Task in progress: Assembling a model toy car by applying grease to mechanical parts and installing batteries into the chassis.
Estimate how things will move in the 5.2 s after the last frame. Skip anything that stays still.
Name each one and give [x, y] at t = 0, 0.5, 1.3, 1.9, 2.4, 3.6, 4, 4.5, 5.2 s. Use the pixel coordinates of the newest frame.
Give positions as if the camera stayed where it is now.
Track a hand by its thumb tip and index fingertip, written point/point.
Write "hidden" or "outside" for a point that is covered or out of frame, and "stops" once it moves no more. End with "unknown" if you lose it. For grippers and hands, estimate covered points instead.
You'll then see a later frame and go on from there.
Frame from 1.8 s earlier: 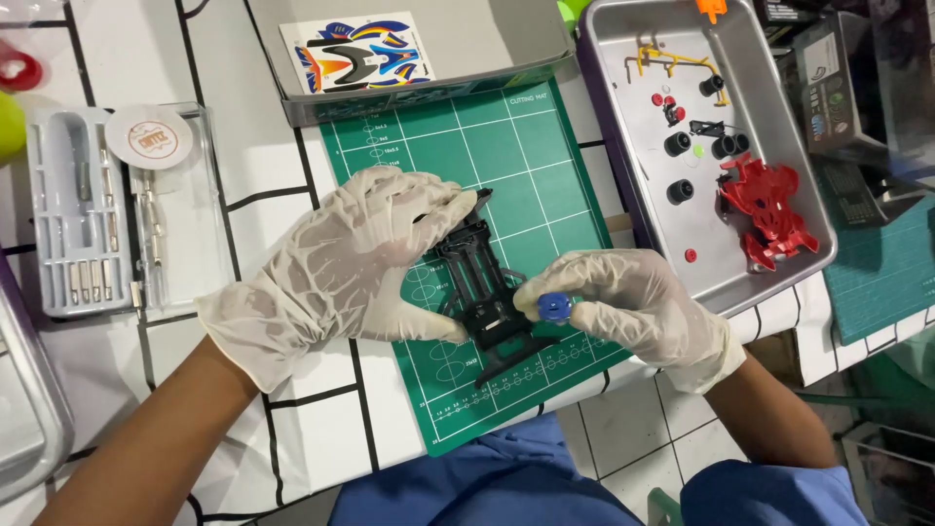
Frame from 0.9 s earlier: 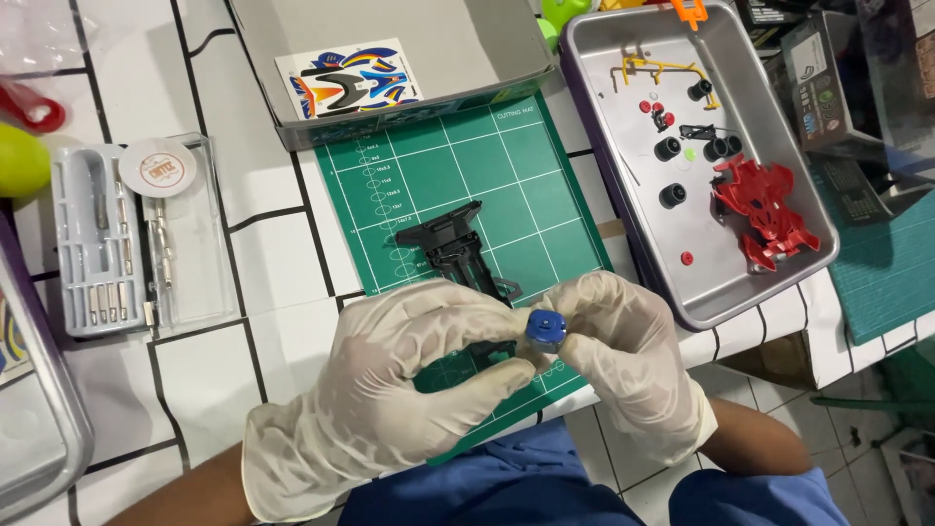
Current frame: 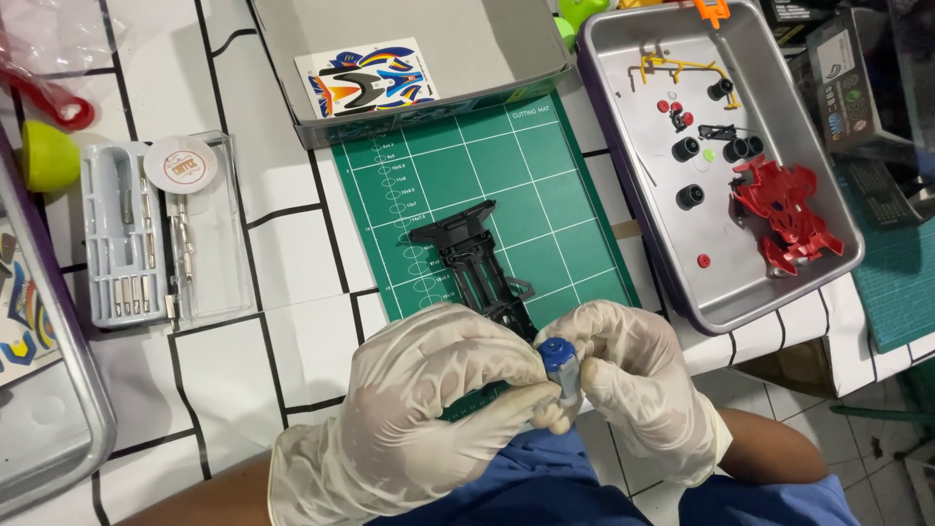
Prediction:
small silver motor with blue cap: [560, 365] [560, 370] [575, 395] [571, 388] [513, 312] [497, 328] [489, 327] [494, 333] [487, 335]
left hand: [559, 382]/[550, 399] [552, 381]/[533, 370] [571, 404]/[558, 381] [564, 391]/[546, 380] [454, 245]/[443, 209] [462, 272]/[446, 213] [461, 272]/[450, 205] [462, 277]/[449, 210] [464, 281]/[449, 213]
right hand: [587, 368]/[556, 342] [577, 382]/[564, 356] [595, 392]/[574, 385] [588, 387]/[568, 378] [514, 335]/[504, 297] [505, 341]/[507, 323] [509, 342]/[486, 302] [501, 338]/[483, 322] [493, 345]/[472, 322]

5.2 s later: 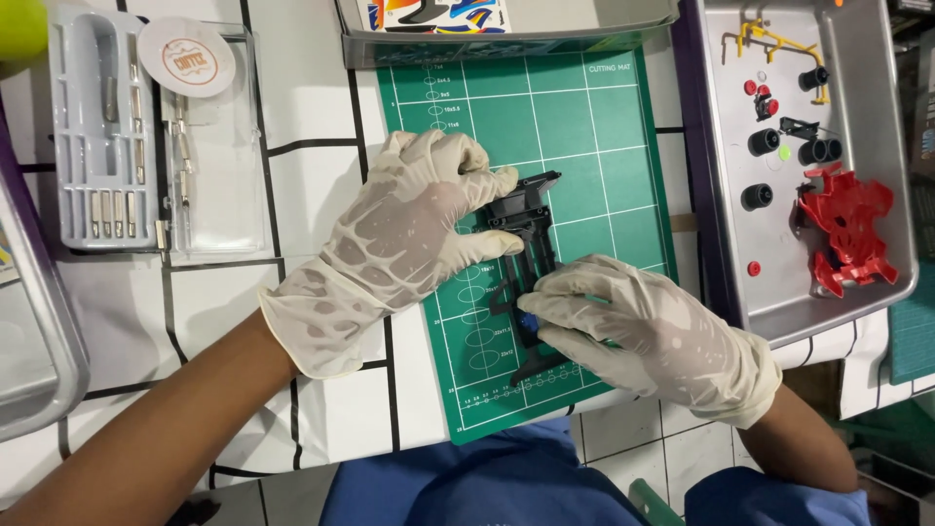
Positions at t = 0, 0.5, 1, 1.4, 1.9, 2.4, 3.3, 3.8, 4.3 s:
black toy car chassis: [527, 273] [534, 268] [552, 270] [555, 272] [603, 290] [609, 322] [566, 335] [609, 216] [619, 244]
small silver motor with blue cap: [533, 320] [541, 320] [565, 312] [558, 313] [582, 325] [585, 362] [584, 303] [584, 272] [590, 289]
left hand: [514, 256]/[512, 177] [515, 256]/[509, 178] [527, 243]/[517, 162] [536, 417]/[567, 281] [587, 402]/[598, 299] [545, 449]/[585, 334] [569, 371]/[581, 364] [580, 304]/[564, 296] [594, 306]/[563, 301]
right hand: [538, 332]/[520, 304] [579, 323]/[539, 306] [667, 331]/[630, 298] [592, 323]/[594, 270] [605, 322]/[631, 277] [609, 359]/[614, 329] [597, 397]/[584, 345] [641, 292]/[634, 269] [578, 297]/[579, 259]

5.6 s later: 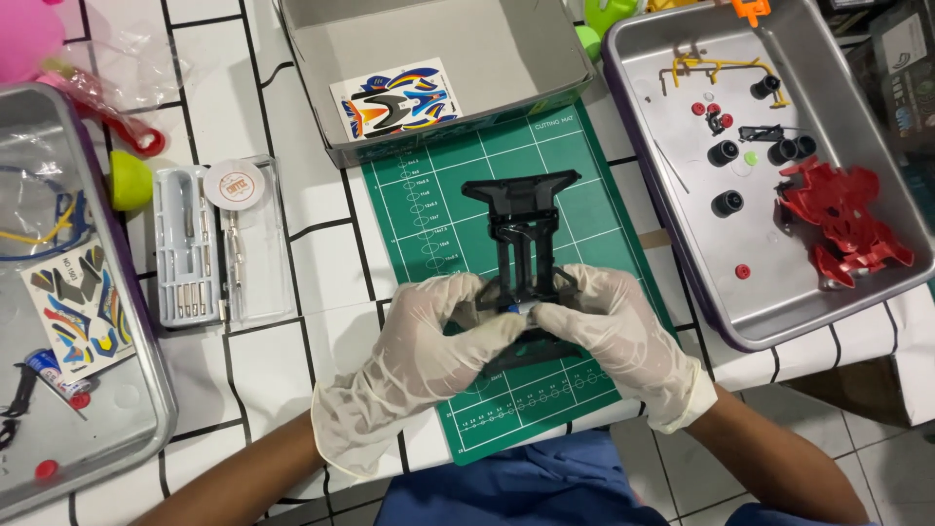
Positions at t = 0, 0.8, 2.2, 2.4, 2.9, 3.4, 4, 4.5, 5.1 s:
black toy car chassis: [526, 269] [506, 306] [505, 299] [507, 302] [514, 310] stops
small silver motor with blue cap: [522, 310] [512, 350] [512, 340] [515, 339] [522, 342] stops
red toy car body shell: [841, 219] [841, 219] [904, 191] [922, 195] [807, 218] [805, 233] stops
small blue and white grease tube: [56, 376] [56, 376] [56, 376] [56, 376] [56, 376] [56, 376] [56, 376] [45, 383] [30, 394]
left hand: [519, 310]/[503, 294] [474, 272]/[473, 295] [479, 273]/[451, 315] [482, 278]/[463, 310] [485, 279]/[438, 317] [257, 444]/[247, 428] outside [71, 397]/[26, 353] [45, 435]/outside
right hand: [518, 311]/[513, 296] [507, 344]/[519, 340] [860, 215]/[930, 158] [882, 203]/outside [833, 226]/[862, 181] [520, 394]/[514, 353] [577, 354]/[574, 281] [591, 337]/[582, 274] [601, 330]/[592, 264]

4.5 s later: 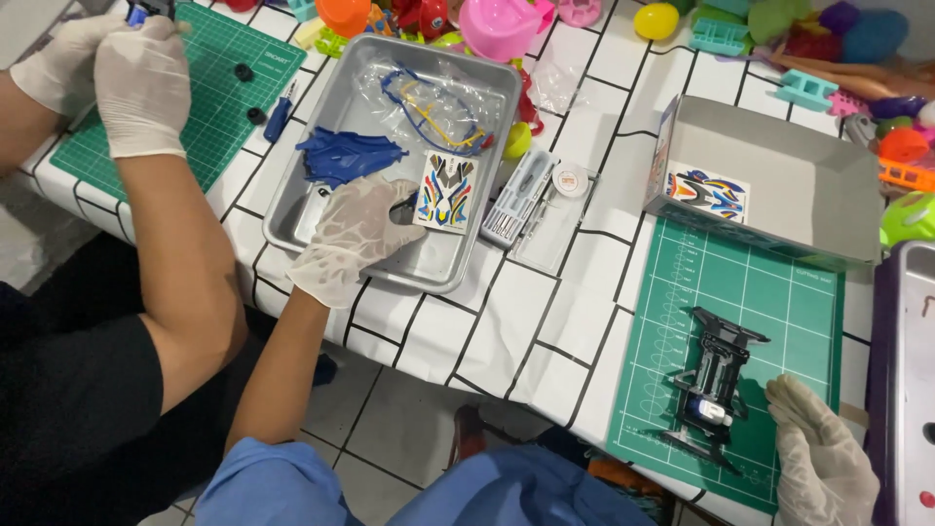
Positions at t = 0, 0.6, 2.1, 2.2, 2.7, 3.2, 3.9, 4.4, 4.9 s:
small blue and white grease tube: [409, 214] [407, 213] [373, 218] stops
small black plastic clip: [383, 212] [388, 213] [356, 224] stops
left hand: [421, 229]/[417, 191] [415, 239]/[398, 203] [760, 290]/[751, 273] [757, 296]/[744, 279] [744, 306]/[727, 298] [722, 327]/[756, 309] [724, 326]/[755, 311] [726, 332]/[754, 314] [728, 333]/[753, 314]
right hand: [788, 428]/[797, 384] [779, 438]/[796, 388] [703, 445]/[749, 367] [704, 446]/[751, 366] [720, 435]/[760, 367] [721, 433]/[754, 368] [735, 430]/[766, 369] [762, 388]/[763, 337] [756, 387]/[764, 343]

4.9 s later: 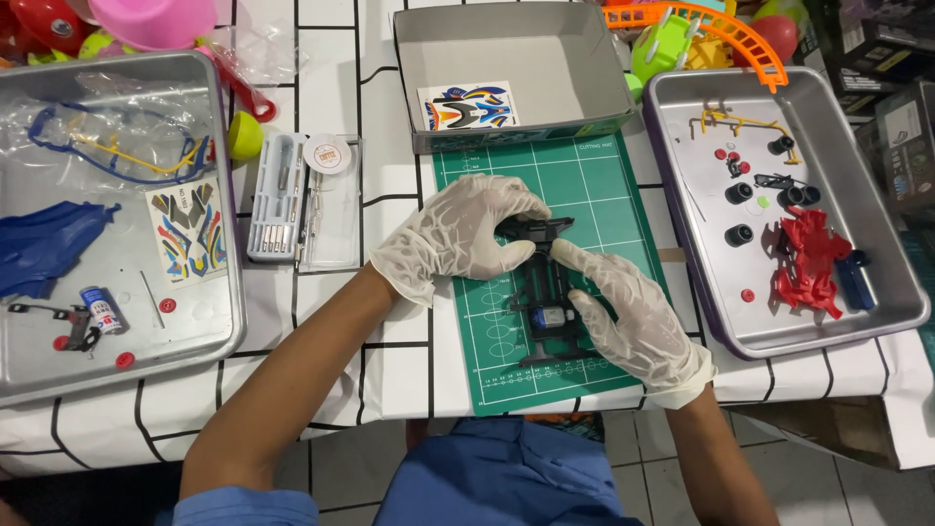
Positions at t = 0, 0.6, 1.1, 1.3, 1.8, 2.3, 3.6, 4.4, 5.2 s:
left hand: [531, 247]/[545, 217] [518, 178]/[527, 170] [516, 186]/[513, 187] [518, 183]/[498, 205] [549, 206]/[507, 109] [556, 214]/[525, 110] [543, 198]/[510, 105] [495, 160]/[529, 167] [407, 125]/[516, 142]
right hand: [570, 289]/[557, 244] [607, 258]/[608, 255] [607, 272]/[595, 269] [603, 268]/[594, 268] [595, 269]/[590, 262] [594, 284]/[646, 200] [570, 328]/[643, 201] [645, 236]/[625, 237] [642, 114]/[593, 137]

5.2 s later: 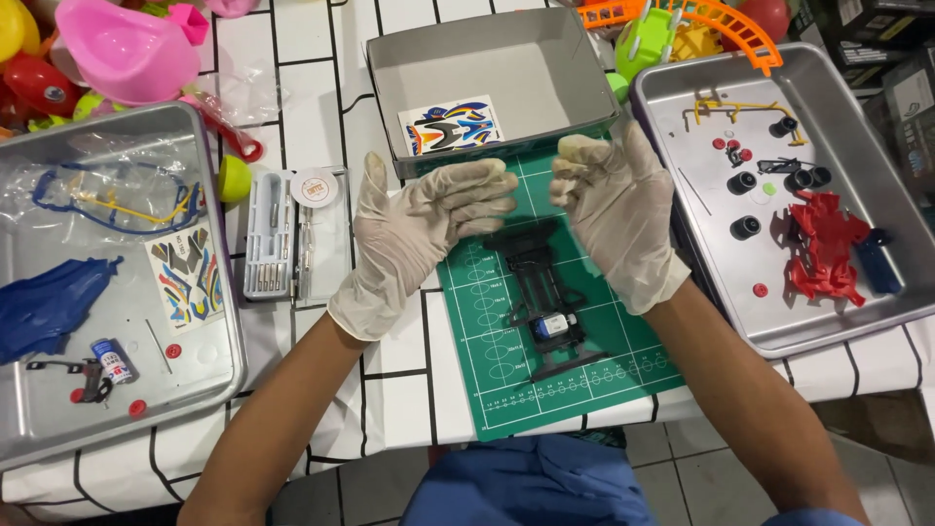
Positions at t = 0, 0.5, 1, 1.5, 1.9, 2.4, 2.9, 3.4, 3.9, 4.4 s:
left hand: [376, 162]/[487, 167] [494, 255]/[499, 229] [497, 276]/[518, 255] [491, 286]/[517, 265] [488, 281]/[517, 269] [488, 276]/[519, 271] [484, 274]/[511, 263] [483, 278]/[519, 269] [485, 276]/[524, 265] [490, 269]/[538, 238]
right hand: [619, 123]/[571, 150] [538, 222]/[528, 203] [525, 260]/[515, 221] [530, 259]/[517, 223] [530, 262]/[517, 223] [531, 272]/[523, 228] [528, 271]/[522, 233] [529, 269]/[525, 233] [539, 247]/[523, 219] [537, 215]/[528, 165]

